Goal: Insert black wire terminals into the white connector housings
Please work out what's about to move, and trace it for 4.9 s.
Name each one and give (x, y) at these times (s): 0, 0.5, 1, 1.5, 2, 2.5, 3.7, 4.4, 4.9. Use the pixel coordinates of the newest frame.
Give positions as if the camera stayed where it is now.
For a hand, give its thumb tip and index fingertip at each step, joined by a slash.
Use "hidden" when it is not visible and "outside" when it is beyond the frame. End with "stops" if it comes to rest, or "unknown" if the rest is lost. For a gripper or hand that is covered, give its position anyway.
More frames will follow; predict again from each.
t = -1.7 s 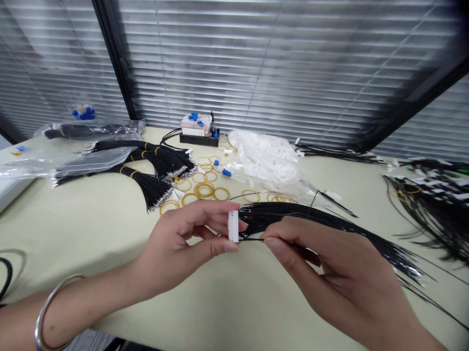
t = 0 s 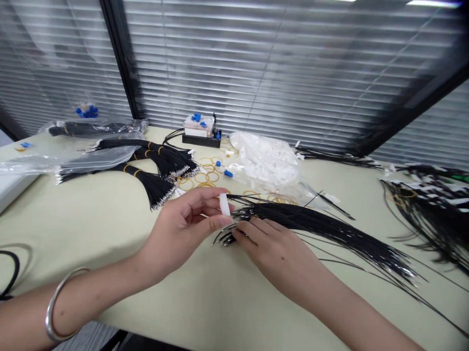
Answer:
white connector housing: (224, 206) (225, 206) (225, 205) (224, 205) (231, 214) (236, 222) (242, 231) (226, 207) (222, 206)
black wire with terminal: hidden hidden hidden hidden hidden (257, 233) (251, 243) hidden hidden
left hand: (232, 216)/(228, 193) (232, 219)/(229, 194) (232, 218)/(229, 193) (232, 218)/(227, 194) (238, 227)/(235, 202) (241, 236)/(242, 207) (245, 246)/(252, 216) (235, 222)/(231, 200) (231, 211)/(225, 205)

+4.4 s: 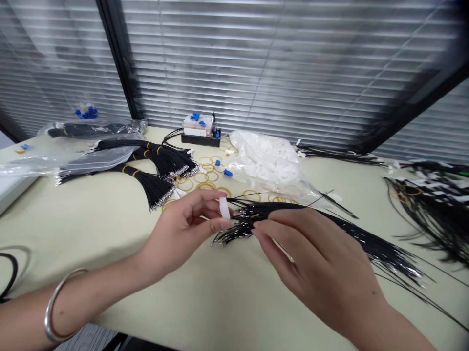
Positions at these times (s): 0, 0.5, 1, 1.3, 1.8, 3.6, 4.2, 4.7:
white connector housing: (224, 208) (220, 206) (215, 212) (211, 215) (220, 215) (224, 213) (238, 236) (235, 231)
black wire with terminal: hidden hidden hidden hidden hidden (283, 226) (263, 231) (260, 232)
left hand: (233, 223)/(229, 200) (230, 211)/(223, 205) (223, 204)/(223, 206) (220, 198)/(220, 202) (229, 227)/(230, 202) (236, 232)/(236, 198) (248, 259)/(255, 223) (242, 252)/(248, 213)
right hand: (262, 237)/(258, 232) (247, 242)/(238, 236) (245, 239)/(239, 240) (247, 239)/(244, 247) (245, 237)/(241, 240) (292, 233)/(291, 235) (281, 234)/(274, 237) (274, 235)/(268, 231)

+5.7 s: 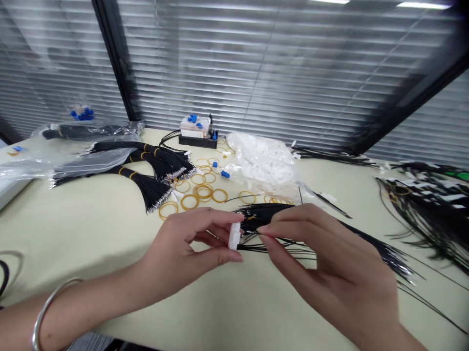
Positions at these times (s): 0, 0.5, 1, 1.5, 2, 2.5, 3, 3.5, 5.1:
white connector housing: (234, 236) (237, 240) (237, 238) (237, 239) (238, 240) (239, 244) (242, 248) (219, 208) (227, 223)
black wire with terminal: (253, 234) (253, 235) (251, 233) (254, 234) (254, 235) (250, 239) (249, 245) hidden hidden
left hand: (243, 258)/(245, 222) (244, 265)/(248, 230) (244, 263)/(247, 227) (244, 263)/(249, 229) (245, 264)/(249, 227) (245, 268)/(251, 233) (248, 273)/(259, 235) (229, 222)/(224, 199) (235, 237)/(235, 210)
right hand: (270, 233)/(265, 235) (271, 237)/(264, 238) (271, 237)/(260, 237) (273, 235)/(265, 237) (274, 239)/(263, 241) (274, 239)/(262, 248) (273, 243)/(257, 250) (257, 275)/(239, 272) unknown

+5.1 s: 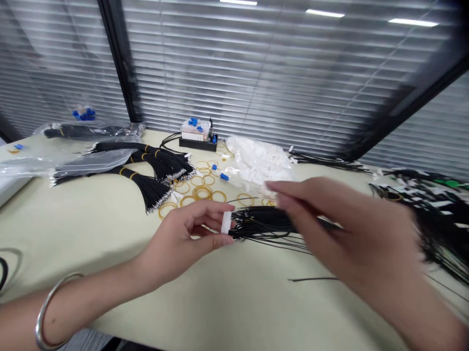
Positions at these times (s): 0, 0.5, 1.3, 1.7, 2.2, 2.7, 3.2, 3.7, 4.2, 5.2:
white connector housing: (226, 222) (229, 227) (232, 235) (234, 237) (235, 237) (236, 241) (238, 246) (237, 244) (220, 212) (224, 218)
black wire with terminal: hidden (247, 225) (244, 230) (246, 231) (248, 233) (247, 234) (246, 238) (245, 237) hidden hidden
left hand: (234, 236)/(234, 210) (236, 242)/(238, 218) (240, 253)/(240, 229) (243, 256)/(243, 230) (241, 254)/(243, 229) (243, 258)/(245, 233) (243, 262)/(250, 234) (243, 261)/(249, 233) (229, 224)/(226, 202) (231, 233)/(230, 208)

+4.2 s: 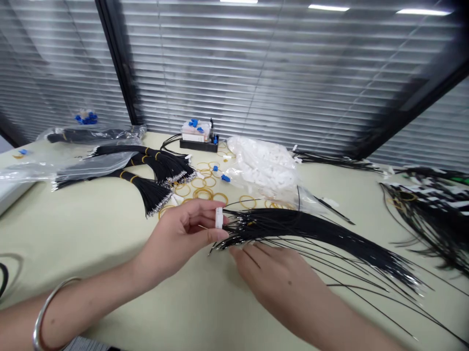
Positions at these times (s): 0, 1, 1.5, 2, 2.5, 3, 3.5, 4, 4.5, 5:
white connector housing: (219, 217) (223, 223) (224, 225) (225, 228) (229, 234) (230, 235) (232, 240) (236, 247) (236, 252) (237, 254)
black wire with terminal: hidden hidden hidden hidden (248, 233) (249, 231) (246, 234) (247, 240) (245, 244) (245, 246)
left hand: (229, 231)/(226, 207) (231, 239)/(229, 213) (232, 241)/(230, 216) (233, 244)/(234, 218) (236, 250)/(239, 223) (237, 253)/(241, 226) (240, 258)/(244, 231) (242, 262)/(249, 236) (241, 267)/(250, 239) (238, 268)/(251, 241)
right hand: (257, 263)/(239, 259) (236, 263)/(230, 265) (464, 175)/(346, 196) unknown

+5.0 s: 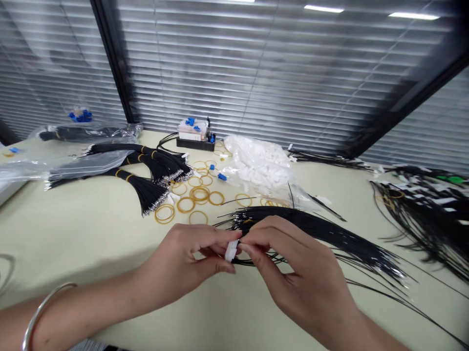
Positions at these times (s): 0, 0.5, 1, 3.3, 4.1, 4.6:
white connector housing: (232, 251) (224, 232) (228, 238) hidden hidden hidden
white connector housing: (324, 200) (324, 200) (324, 200) (324, 192) (247, 214) (230, 237)
left hand: (232, 264)/(246, 237) (231, 248)/(236, 225) (237, 259)/(233, 231) (225, 236)/(225, 227) (219, 217)/(226, 215) (229, 228)/(236, 238)
right hand: (252, 240)/(245, 248) (238, 243)/(233, 231) (251, 236)/(271, 255) (314, 189)/(318, 190) (251, 213)/(255, 205) (242, 239)/(236, 230)

